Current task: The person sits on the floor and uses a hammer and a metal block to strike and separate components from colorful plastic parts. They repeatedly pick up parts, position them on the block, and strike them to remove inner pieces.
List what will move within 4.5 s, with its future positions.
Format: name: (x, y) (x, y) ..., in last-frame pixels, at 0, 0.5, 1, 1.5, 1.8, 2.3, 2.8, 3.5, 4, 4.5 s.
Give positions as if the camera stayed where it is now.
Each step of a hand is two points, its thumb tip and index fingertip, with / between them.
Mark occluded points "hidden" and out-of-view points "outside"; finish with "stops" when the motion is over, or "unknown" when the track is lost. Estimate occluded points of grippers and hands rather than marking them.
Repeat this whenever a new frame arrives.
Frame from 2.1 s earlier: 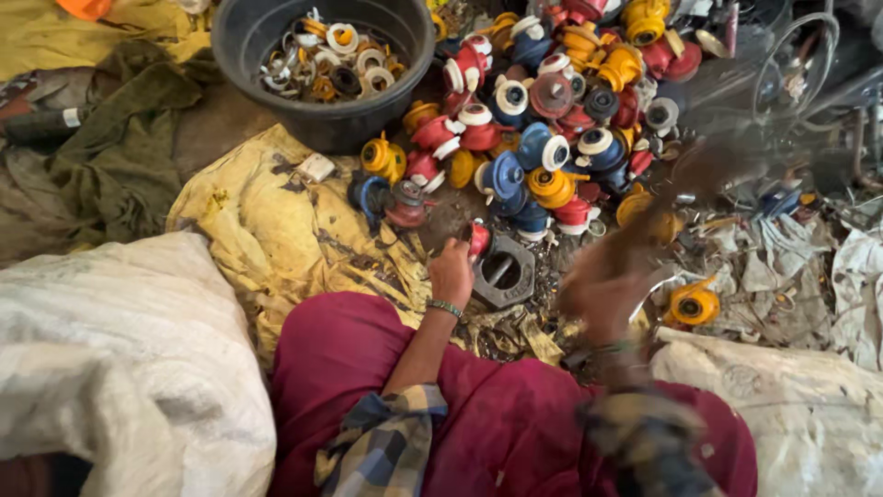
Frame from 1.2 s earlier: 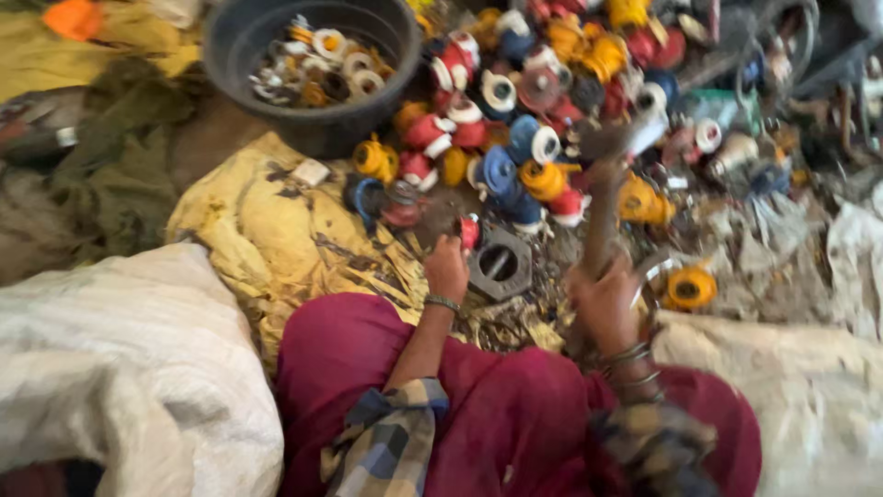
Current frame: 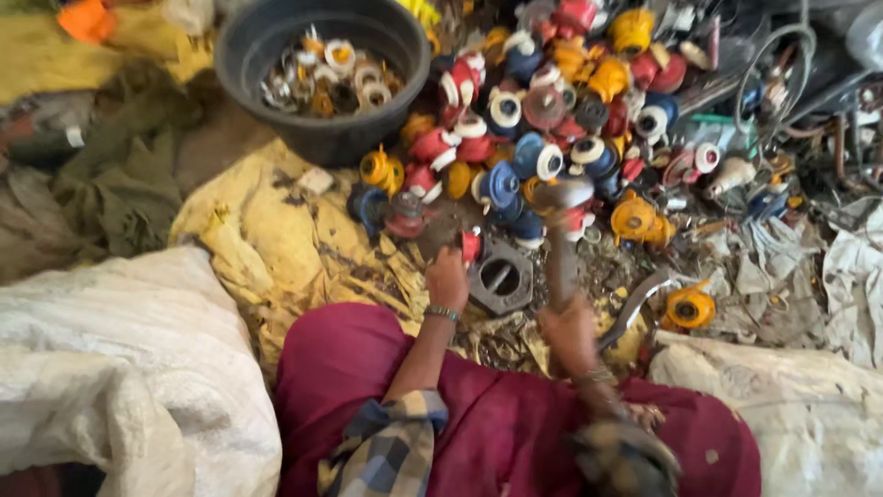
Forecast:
wooden-handled hammer: (561, 251) (613, 240) (741, 198) (627, 248) (570, 296) (578, 274) stops
red plastic part: (469, 247) (475, 247) (474, 247) (463, 250) (460, 240) (497, 266) (526, 274) (534, 274) (529, 276) (536, 274)
left hand: (469, 259)/(464, 255) (468, 264)/(465, 261) (465, 265)/(465, 259) (462, 259)/(454, 254) (450, 233)/(449, 246) (479, 244)/(492, 248) (525, 262)/(523, 258) (537, 271)/(536, 259) (525, 269)/(523, 269) (536, 268)/(534, 259)
right hand: (547, 282)/(562, 277) (535, 292)/(553, 282) (651, 225)/(669, 222) (584, 294)/(596, 287) (550, 315)/(546, 319) (538, 304)/(560, 281) (524, 293)/(537, 273) (533, 291)/(540, 269) (520, 293)/(543, 268) (556, 282)/(536, 274)

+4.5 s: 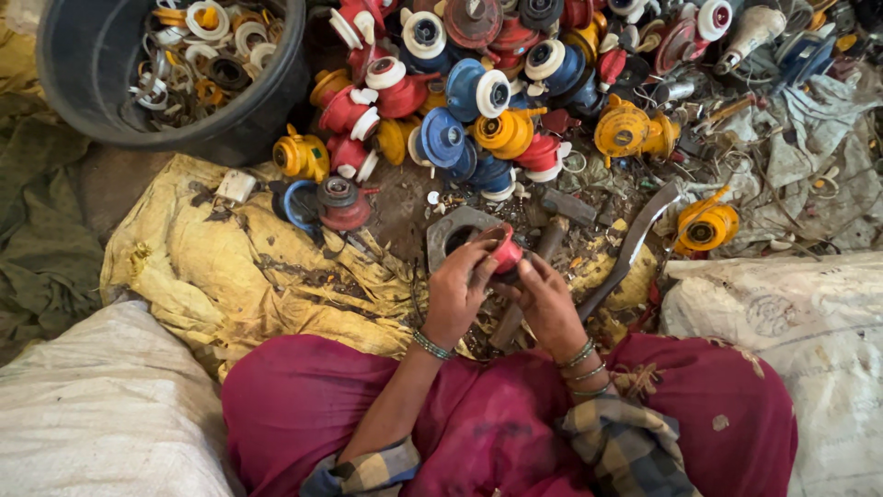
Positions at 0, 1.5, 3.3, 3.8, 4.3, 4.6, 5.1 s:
red plastic part: (504, 254) (501, 268) (550, 234) outside stops
left hand: (494, 258)/(491, 245) (525, 279)/(504, 244) (483, 241)/(476, 221) (482, 238)/(474, 219) (478, 238)/(474, 224) stops
right hand: (530, 259)/(508, 249) (527, 278)/(507, 265) (534, 244)/(523, 234) (698, 152)/(682, 133) (759, 213)/(769, 209) (728, 219)/(733, 213) (655, 173)/(687, 140)

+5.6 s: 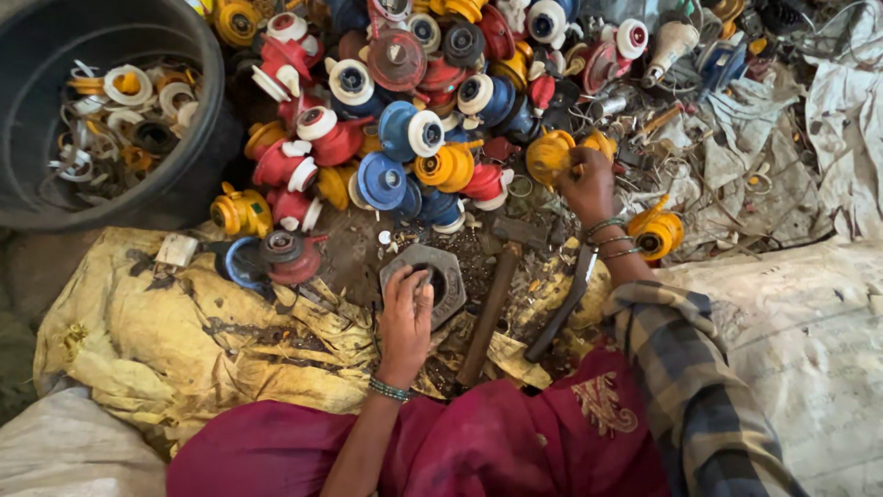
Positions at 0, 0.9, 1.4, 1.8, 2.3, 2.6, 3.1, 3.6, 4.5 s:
wooden-handled hammer: (494, 297) (494, 297) (494, 297) (494, 297) (494, 297) (498, 298) (503, 294) (501, 290) (522, 281)
yellow plastic part: (550, 157) (538, 163) (540, 167) (528, 191) (434, 336) (375, 329) (386, 314) (394, 323) (398, 337)
left hand: (428, 288)/(423, 273) (428, 286)/(425, 274) (432, 286)/(427, 271) (450, 299)/(427, 264) (442, 311)/(421, 282) (385, 291)/(351, 283) (383, 279)/(362, 271) (412, 302)/(383, 278) (388, 291)/(366, 311)
right hand: (558, 173)/(573, 155) (552, 174)/(565, 161) (539, 184)/(558, 170) (551, 197)/(560, 191) (478, 314)/(475, 305) (494, 310)/(505, 302) (486, 318)/(490, 318) (481, 319)/(509, 302) (527, 265)/(509, 277)

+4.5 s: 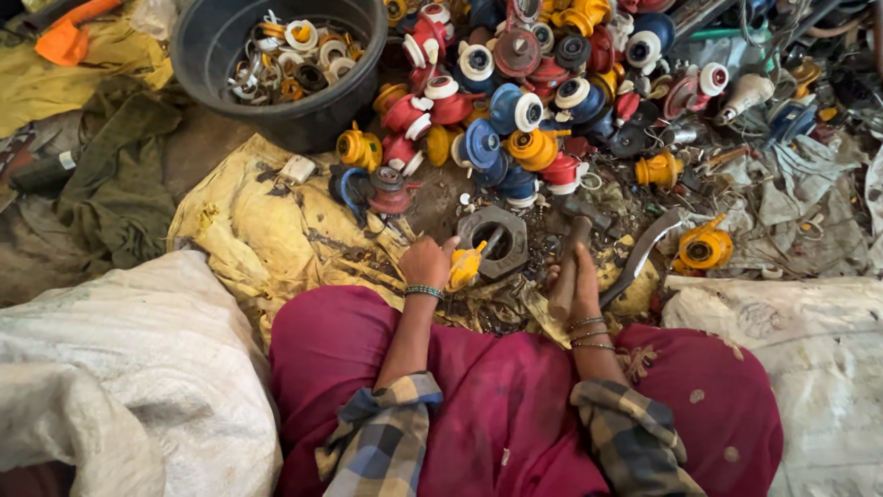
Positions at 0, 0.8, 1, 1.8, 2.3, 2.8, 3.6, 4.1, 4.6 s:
wooden-handled hammer: (573, 255) (570, 259) (570, 261) (568, 262) (527, 250) (554, 219) (518, 244) (522, 240) (583, 232)
yellow plastic part: (464, 266) (479, 297) (476, 290) (465, 227) (471, 222) (472, 220) (470, 223) (465, 224) (467, 232)
left hand: (458, 239)/(433, 254) (488, 284)/(459, 258) (483, 279)/(459, 273) (444, 208)/(444, 223) (449, 202)/(450, 231) (448, 200)/(450, 229) (446, 201)/(450, 225) (445, 205)/(451, 237) (445, 210)/(448, 242)
right hand: (579, 244)/(559, 255) (579, 243)/(561, 252) (577, 245)/(562, 250) (556, 258)/(556, 259) (509, 279)/(529, 263) (520, 261)/(545, 247) (508, 266)/(528, 255) (521, 273)/(538, 259) (551, 263)/(573, 247)

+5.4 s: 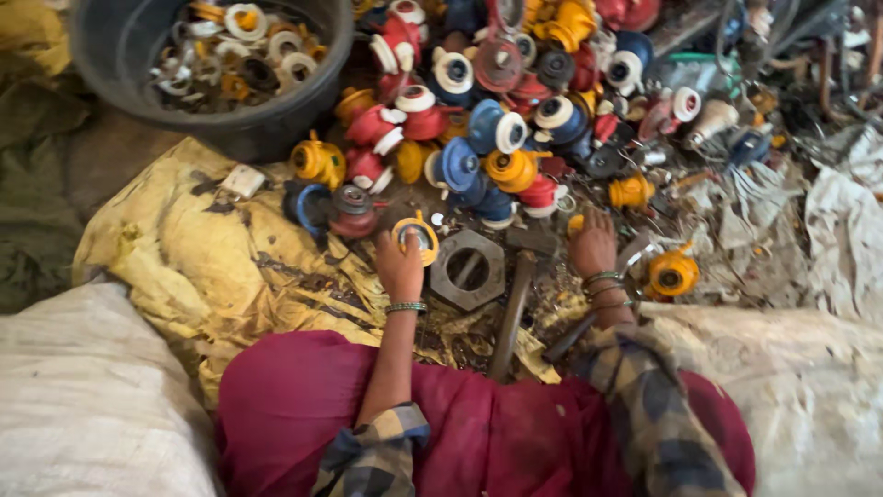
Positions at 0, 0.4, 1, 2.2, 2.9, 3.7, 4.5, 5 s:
small yellow cap: (577, 224) (575, 230) (525, 269) hidden hidden hidden hidden hidden
left hand: (412, 231)/(397, 239) (401, 230)/(396, 234) (413, 226)/(409, 221) (441, 256)/(404, 235) (440, 261)/(409, 240) (441, 269)/(402, 237) (442, 278)/(419, 232) (434, 249)/(401, 229)
right hand: (573, 228)/(587, 202) (578, 231)/(582, 210) (570, 268)/(541, 262) (581, 273)/(585, 264) (501, 305)/(499, 289) (450, 319)/(445, 301) (494, 330)/(500, 314) (490, 320)/(521, 307)

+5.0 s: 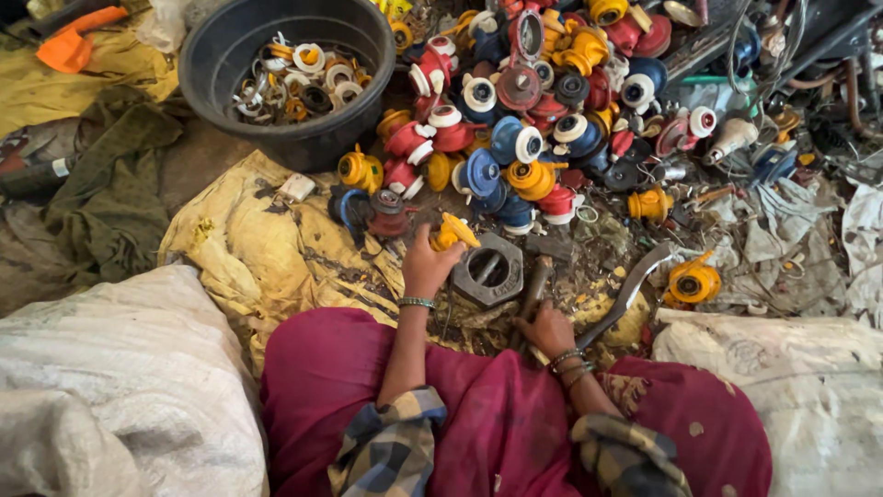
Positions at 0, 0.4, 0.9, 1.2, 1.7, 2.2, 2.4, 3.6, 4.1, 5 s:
wooden-handled hammer: (534, 293) (533, 290) (548, 288) (531, 274) (497, 259) (506, 257) (518, 239) (510, 243) (527, 233) (501, 256)
yellow plastic part: (454, 235) (459, 241) (466, 240) (469, 241) (469, 240) (475, 238) (475, 241) (480, 241) (477, 238) (472, 242)
left hand: (461, 245)/(433, 228) (465, 241)/(442, 228) (472, 264)/(449, 224) (475, 264)/(449, 218) (474, 261)/(453, 221) (474, 261)/(456, 222) (473, 262)/(457, 223) (477, 265)/(462, 227) (478, 262)/(460, 225) (477, 256)/(449, 226)
right hand: (515, 320)/(546, 310) (520, 312)/(540, 310) (538, 290)/(537, 294) (529, 299)/(545, 279) (514, 304)/(541, 272) (522, 295)/(546, 268) (538, 283)/(565, 265) (524, 284)/(550, 261) (545, 286)/(575, 262) (521, 309)/(542, 280)

